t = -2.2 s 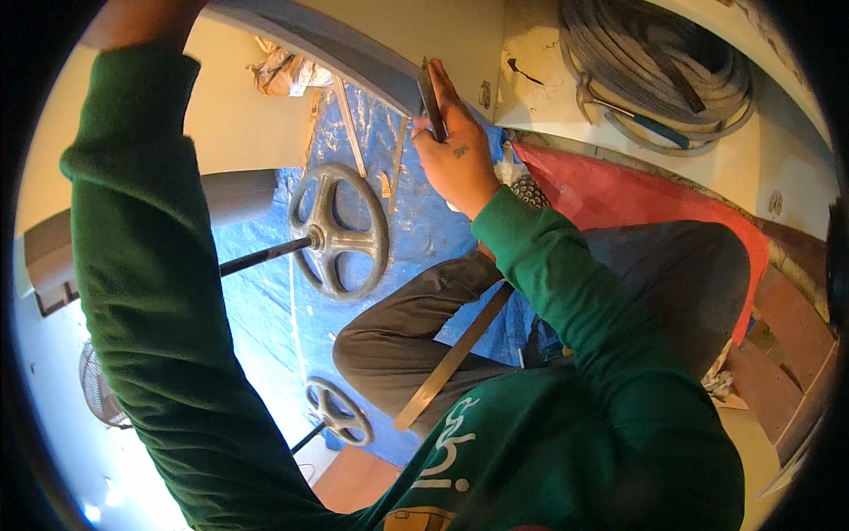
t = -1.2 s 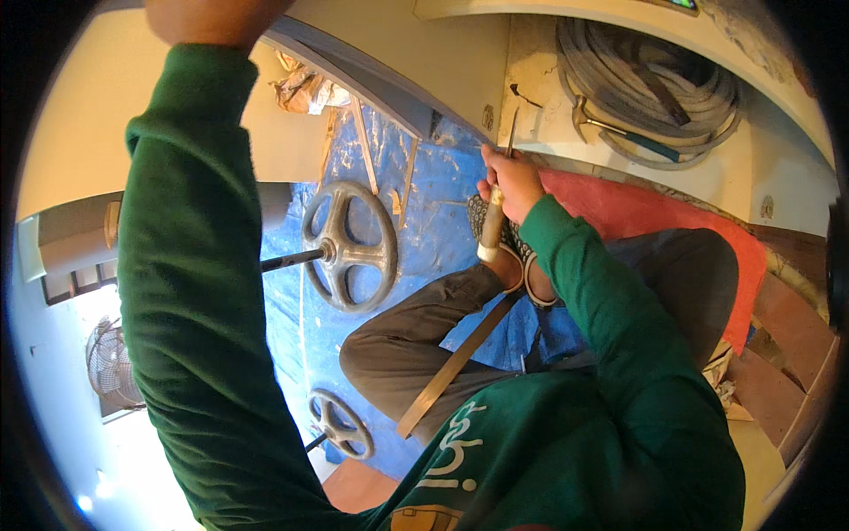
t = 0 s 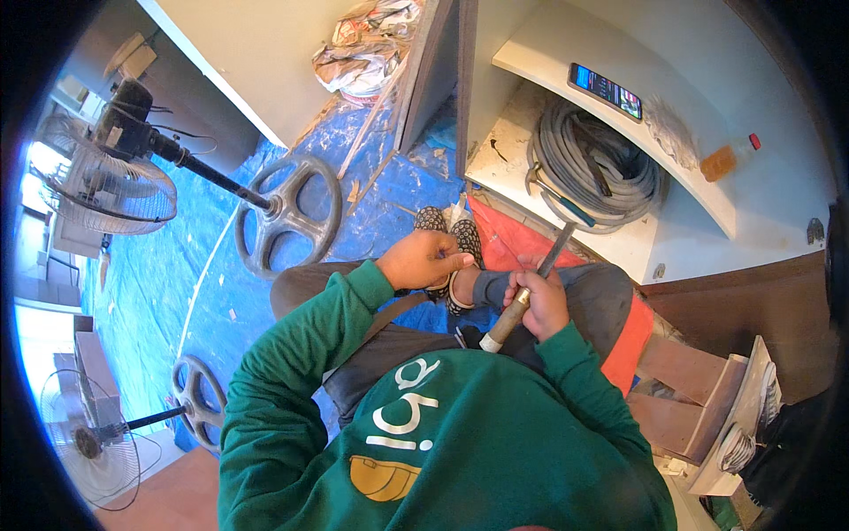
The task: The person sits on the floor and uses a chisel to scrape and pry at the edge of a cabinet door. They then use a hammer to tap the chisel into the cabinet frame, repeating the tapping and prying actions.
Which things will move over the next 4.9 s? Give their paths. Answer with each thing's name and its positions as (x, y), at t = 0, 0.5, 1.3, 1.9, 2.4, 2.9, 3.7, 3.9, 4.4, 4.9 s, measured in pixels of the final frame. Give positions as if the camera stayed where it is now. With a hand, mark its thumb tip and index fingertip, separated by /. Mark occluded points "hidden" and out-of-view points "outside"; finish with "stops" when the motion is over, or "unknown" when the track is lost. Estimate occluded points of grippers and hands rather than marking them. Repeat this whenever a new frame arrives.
wooden-handled chisel: (528, 289) (521, 279) (478, 273) (477, 263) (492, 257) (495, 256) (520, 257) stops
left hand: (470, 262)/(451, 268) (505, 268)/(500, 271) (464, 212)/(474, 224) (457, 197)/(469, 212) (478, 207)/(470, 223) (500, 232)/(484, 246) (472, 117)/(447, 120) (469, 121)/(445, 122) (465, 132)/(445, 133) (466, 123)/(448, 121)
right hand: (519, 275)/(521, 259) (500, 260)/(504, 246) (463, 303)/(463, 282) (477, 309)/(469, 297) (487, 286)/(485, 292) (492, 277)/(493, 294) (516, 262)/(506, 281) stops

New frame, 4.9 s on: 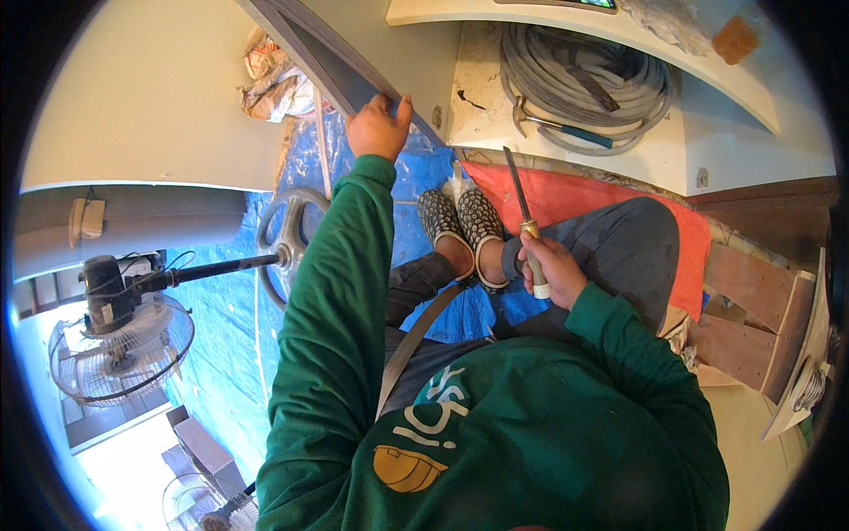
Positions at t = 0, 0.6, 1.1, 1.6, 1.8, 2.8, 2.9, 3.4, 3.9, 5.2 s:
wooden-handled chisel: (528, 226) (525, 225) (522, 222) (510, 234) (508, 245) (517, 239) (516, 236) (476, 189) (476, 202) (486, 101)
left hand: (409, 99)/(391, 105) (379, 83)/(362, 97) (431, 202)/(423, 202) (447, 182)/(447, 183) (452, 183)/(457, 190) (430, 212)/(425, 222) (436, 215)/(427, 226) (461, 205)/(457, 202) (474, 208)/(455, 173) (460, 111)/(495, 120)
right hand: (526, 233)/(524, 257) (518, 244)/(521, 253) (514, 255)/(519, 250) (526, 284)/(521, 255) (531, 300)/(523, 265) (537, 279)/(531, 245) (535, 272)/(527, 237) (500, 197)/(486, 183) (486, 195)/(470, 205) (515, 112)/(512, 103)

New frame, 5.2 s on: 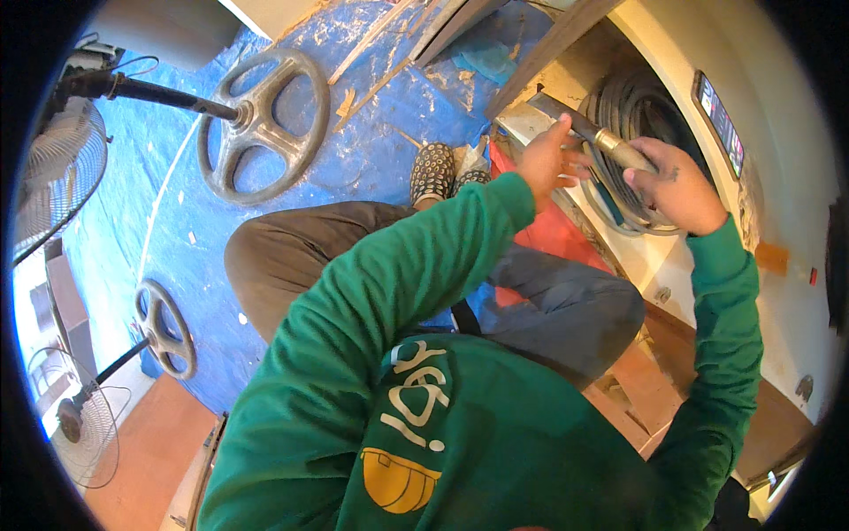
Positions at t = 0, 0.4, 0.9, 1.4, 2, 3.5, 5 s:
wooden-handled chisel: (601, 137) (591, 115) (591, 96) (592, 88) (584, 83) (585, 96) (589, 86)
left hand: (567, 120)/(577, 147) (574, 95)/(587, 108) (583, 81)/(597, 91) (584, 70)/(604, 82) (576, 66)/(596, 76) (600, 79)/(617, 97) (589, 65)/(608, 84)
right hand: (630, 177)/(626, 163) (623, 136)/(628, 119) (621, 110)/(631, 100) (621, 96)/(628, 79) (612, 85)/(621, 71) (613, 109)/(619, 94) (611, 88)/(615, 75)

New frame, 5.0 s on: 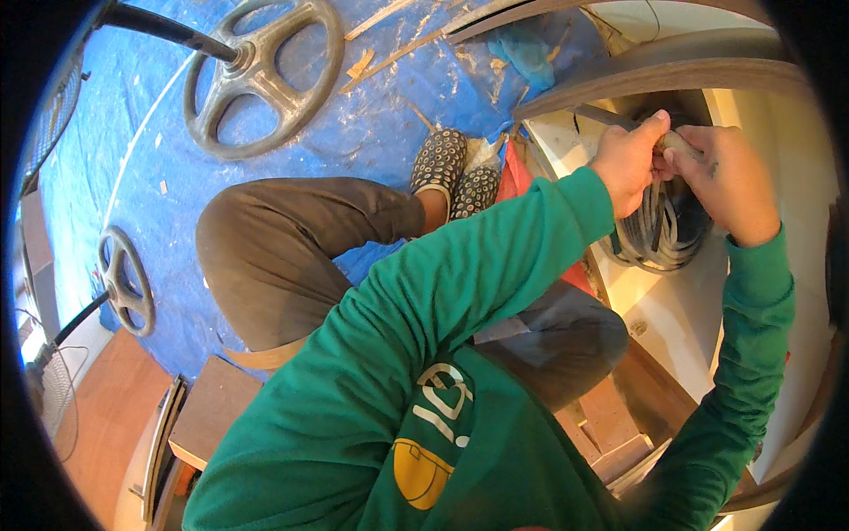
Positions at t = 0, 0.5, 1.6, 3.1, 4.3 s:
wooden-handled chisel: (651, 135) (642, 136) (632, 178) (630, 135) (629, 129)
left hand: (657, 113)/(667, 139) (646, 114)/(655, 132) (640, 158)/(651, 181) (636, 110)/(643, 133) (636, 110)/(645, 128)
right hand: (678, 151)/(682, 136) (663, 151)/(672, 141) (653, 214)/(655, 187) (658, 156)/(661, 142) (654, 143)/(652, 133)

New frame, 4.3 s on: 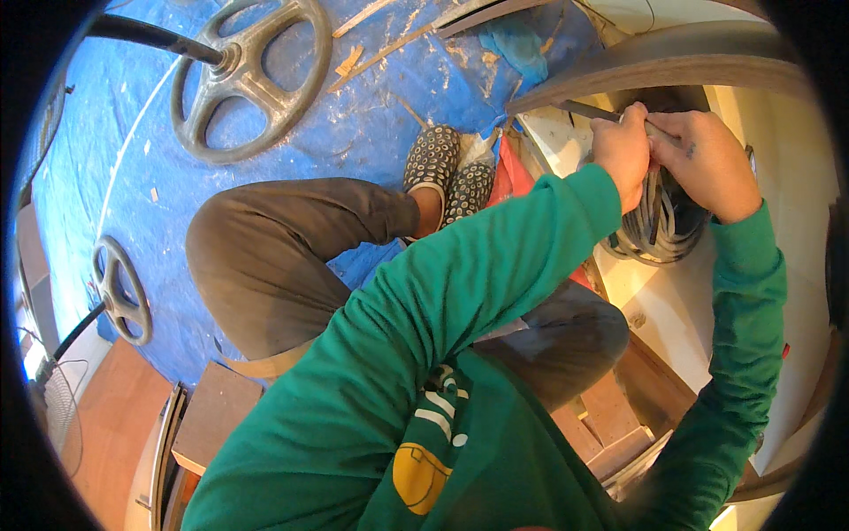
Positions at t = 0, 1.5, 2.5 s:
left hand: (635, 104)/(643, 122) (633, 111)/(624, 128) (621, 113)/(621, 128)
right hand: (655, 139)/(652, 129) (658, 153)/(654, 129) (646, 153)/(642, 134)

